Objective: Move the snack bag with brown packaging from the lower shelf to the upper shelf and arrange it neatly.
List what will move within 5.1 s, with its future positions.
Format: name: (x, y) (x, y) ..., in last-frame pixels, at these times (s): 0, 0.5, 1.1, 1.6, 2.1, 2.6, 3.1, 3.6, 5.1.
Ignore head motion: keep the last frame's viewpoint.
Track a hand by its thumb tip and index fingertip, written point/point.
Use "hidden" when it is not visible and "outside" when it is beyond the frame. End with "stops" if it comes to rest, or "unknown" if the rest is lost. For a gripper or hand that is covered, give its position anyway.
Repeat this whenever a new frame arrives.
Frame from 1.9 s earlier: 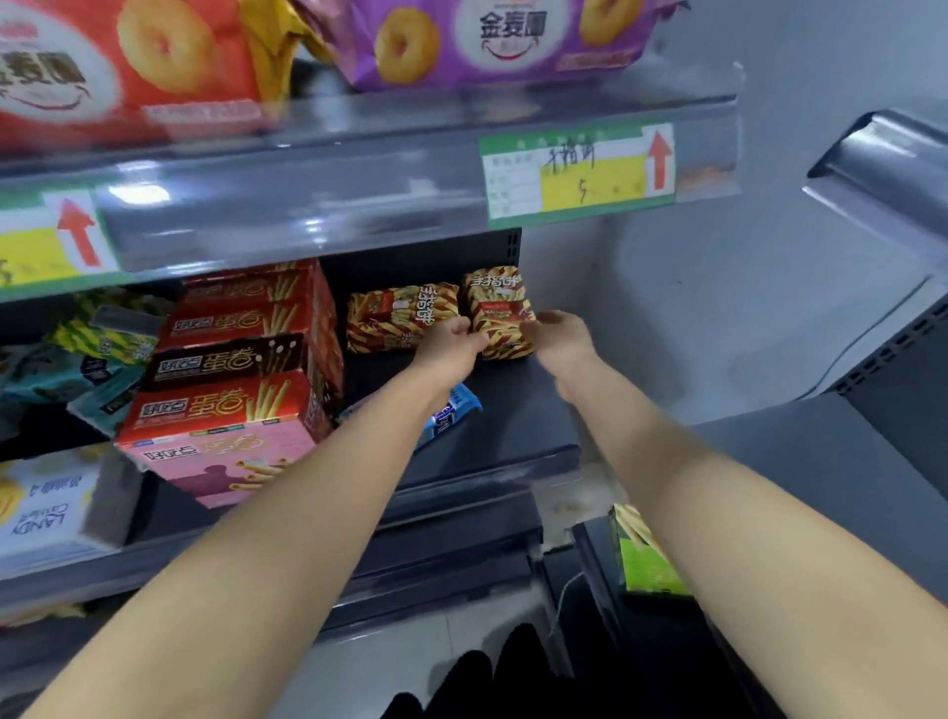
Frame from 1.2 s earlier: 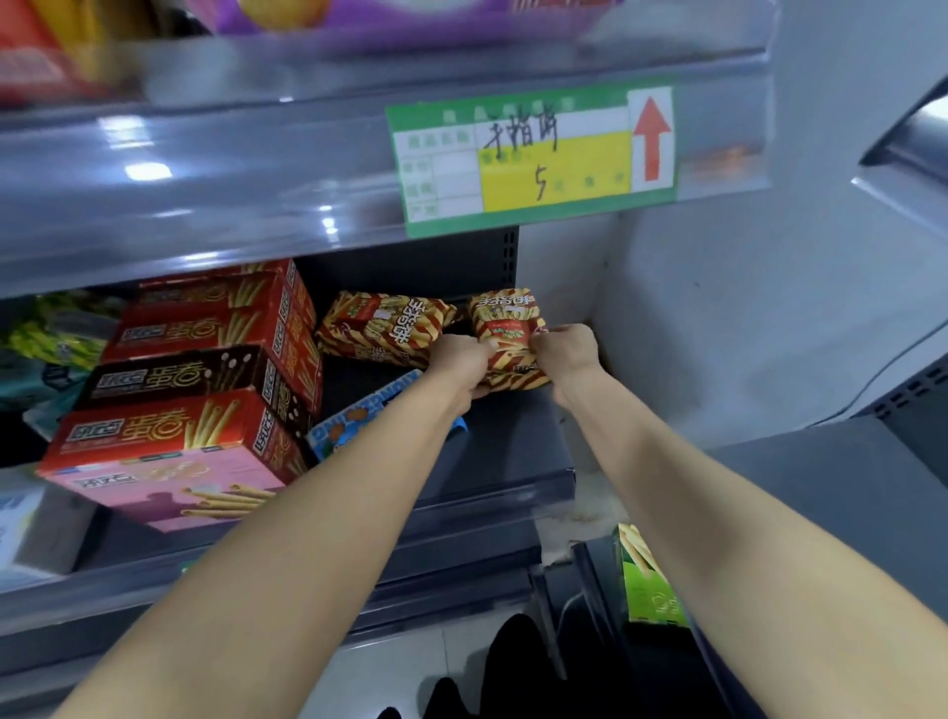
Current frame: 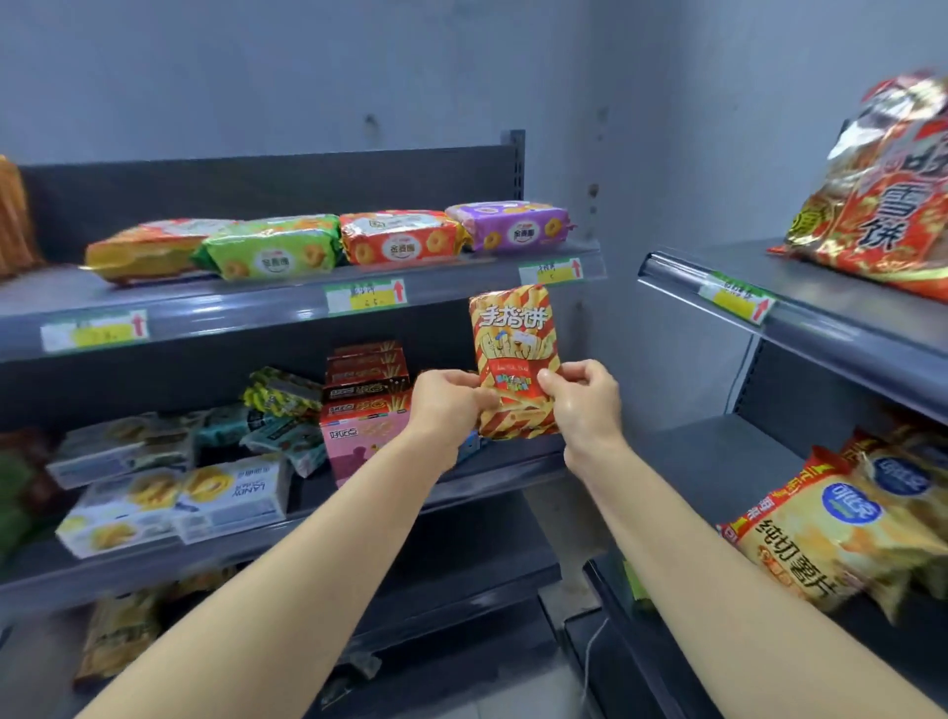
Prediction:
brown striped finger-biscuit bag: (515, 362) (491, 279) (427, 225) (456, 136) (504, 101) (474, 161) (468, 180) stops
left hand: (501, 395)/(489, 385) (473, 318)/(475, 311) (419, 256)/(419, 243) (455, 178)/(452, 163) (493, 124)/(494, 120) (466, 172)/(466, 169) (460, 182)/(460, 192) (459, 183)/(458, 189) (463, 346)/(470, 345)
right hand: (546, 363)/(554, 368) (521, 287)/(531, 291) (464, 242)/(471, 237) (491, 153)/(504, 144) (528, 120)/(543, 108) (501, 171)/(502, 161) (494, 181)/(493, 185) (494, 179)/(492, 185) (502, 343)/(491, 338)

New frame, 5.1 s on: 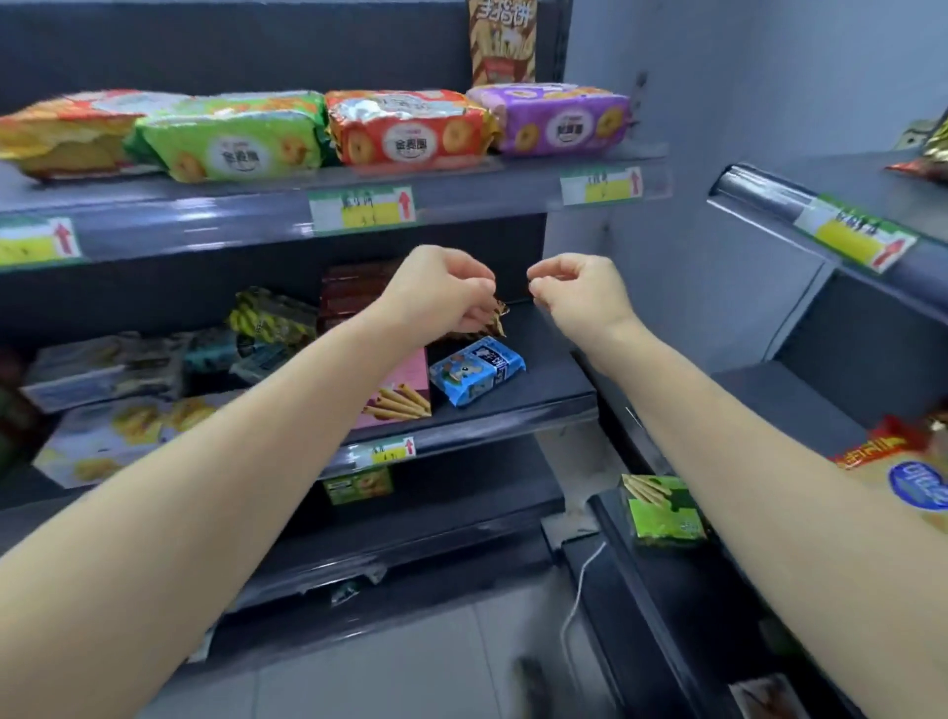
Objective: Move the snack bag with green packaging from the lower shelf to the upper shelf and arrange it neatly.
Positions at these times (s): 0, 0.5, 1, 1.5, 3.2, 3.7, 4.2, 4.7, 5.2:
green striped finger-biscuit bag: (273, 317) (273, 317) (273, 317) (273, 317) (246, 312) (259, 313) (218, 302) (187, 347) (201, 393)
left hand: (488, 283)/(496, 282) (463, 321)/(469, 319) (432, 320)/(436, 316) (239, 358)/(250, 350) (225, 343)/(216, 335) (238, 325)/(236, 319) (196, 297)/(189, 300) (138, 354)/(144, 349) (160, 394)/(168, 377)
right hand: (537, 280)/(522, 272) (526, 324)/(515, 323) (466, 325)/(452, 320) (311, 316)/(300, 313) (256, 325)/(267, 323) (254, 329)/(271, 313) (219, 326)/(257, 281) (170, 353)/(202, 329) (197, 386)/(202, 372)

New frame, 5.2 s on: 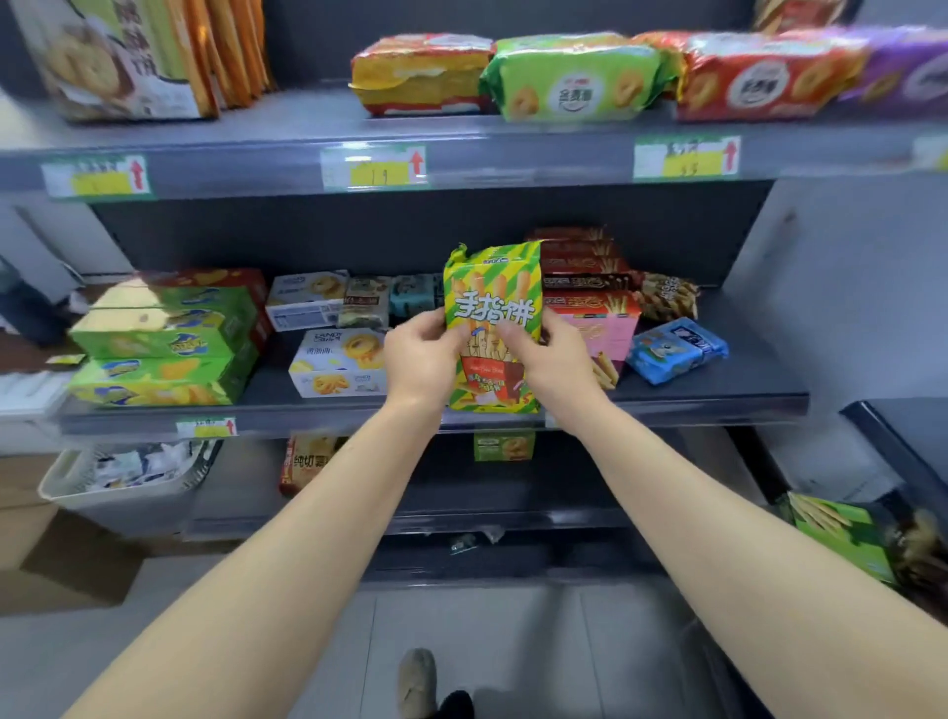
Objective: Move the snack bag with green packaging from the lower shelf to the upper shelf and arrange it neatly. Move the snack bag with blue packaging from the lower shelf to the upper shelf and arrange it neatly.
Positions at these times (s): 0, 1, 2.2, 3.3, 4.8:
green striped finger-biscuit bag: (493, 326) outside outside outside outside
left hand: (466, 321)/(465, 308) outside outside outside (403, 348)/(409, 341)
right hand: (500, 318)/(497, 306) outside outside outside (470, 333)/(464, 327)

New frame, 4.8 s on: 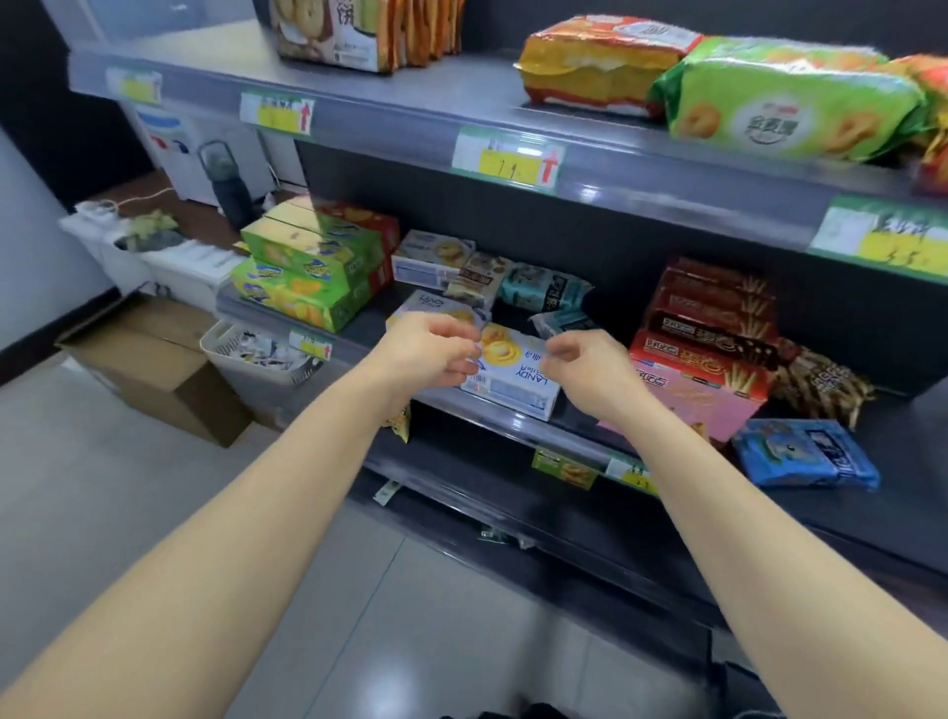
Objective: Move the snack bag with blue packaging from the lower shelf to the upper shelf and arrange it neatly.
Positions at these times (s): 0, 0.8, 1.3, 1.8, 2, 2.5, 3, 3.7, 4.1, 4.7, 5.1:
left hand: (473, 348)/(482, 342) (515, 352)/(529, 347) (442, 310)/(453, 305) (411, 301)/(418, 297) (414, 298)/(422, 294) (411, 285)/(419, 281) (394, 262)/(402, 257) (466, 265)/(482, 262) (494, 280)/(513, 278) (526, 349)/(541, 350) (551, 407)/(564, 406)
right hand: (547, 356)/(547, 346) (547, 350)/(545, 337) (477, 309)/(484, 299) (452, 305)/(463, 299) (457, 303)/(468, 295) (452, 291)/(459, 284) (427, 281)/(431, 270) (509, 291)/(514, 284) (525, 304)/(547, 288) (555, 377)/(576, 363) (593, 430)/(606, 414)

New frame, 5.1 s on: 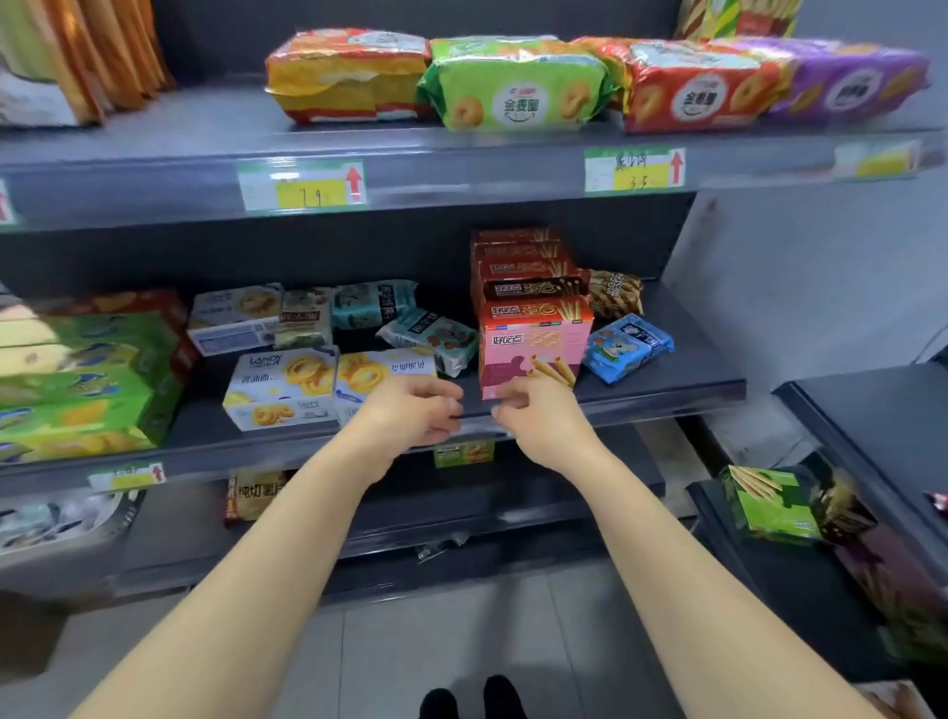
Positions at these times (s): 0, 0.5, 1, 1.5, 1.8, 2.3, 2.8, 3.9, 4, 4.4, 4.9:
light blue koala biscuit bag: (431, 338) (431, 338) (431, 338) (431, 338) (431, 338) (431, 338) (431, 338) (421, 330) (422, 330) (412, 333) (410, 341)
left hand: (452, 402)/(462, 396) (509, 398)/(523, 393) (573, 383)/(580, 378) (494, 392)/(503, 385) (409, 382)/(419, 374) (327, 360)/(336, 354) (324, 352)/(336, 347) (391, 332)/(394, 329) (391, 335)/(393, 337) (376, 339)/(381, 339) (366, 344)/(384, 343)
right hand: (495, 403)/(496, 385) (545, 395)/(537, 380) (605, 377)/(593, 368) (518, 378)/(508, 367) (440, 372)/(435, 361) (366, 338)/(365, 330) (365, 333)/(368, 326) (413, 340)/(434, 335) (426, 338)/(439, 333) (416, 337)/(429, 337) (423, 334)/(423, 341)

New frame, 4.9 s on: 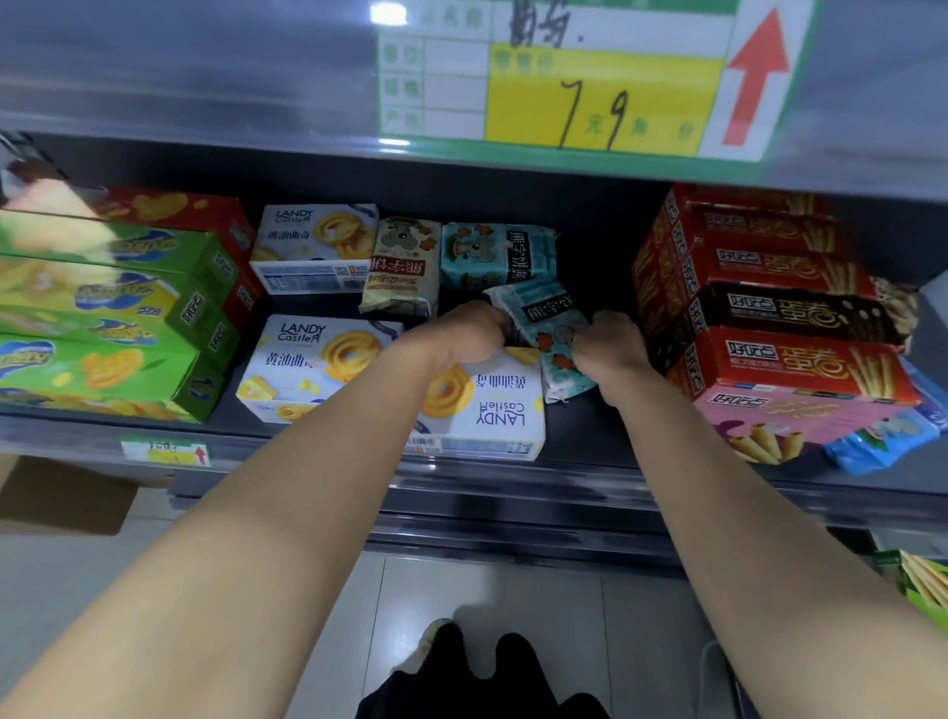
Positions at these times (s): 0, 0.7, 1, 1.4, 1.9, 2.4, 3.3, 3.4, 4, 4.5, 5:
light blue koala biscuit bag: (548, 336) (574, 330) (590, 292) (641, 329) outside hidden hidden hidden hidden outside outside
left hand: (489, 333)/(509, 329) (537, 343)/(557, 324) (563, 310)/(572, 274) (613, 336)/(604, 302) (908, 525)/(867, 502) unknown
right hand: (572, 332)/(566, 338) (571, 326)/(590, 326) (593, 304)/(616, 291) (655, 340)/(648, 317) outside unknown

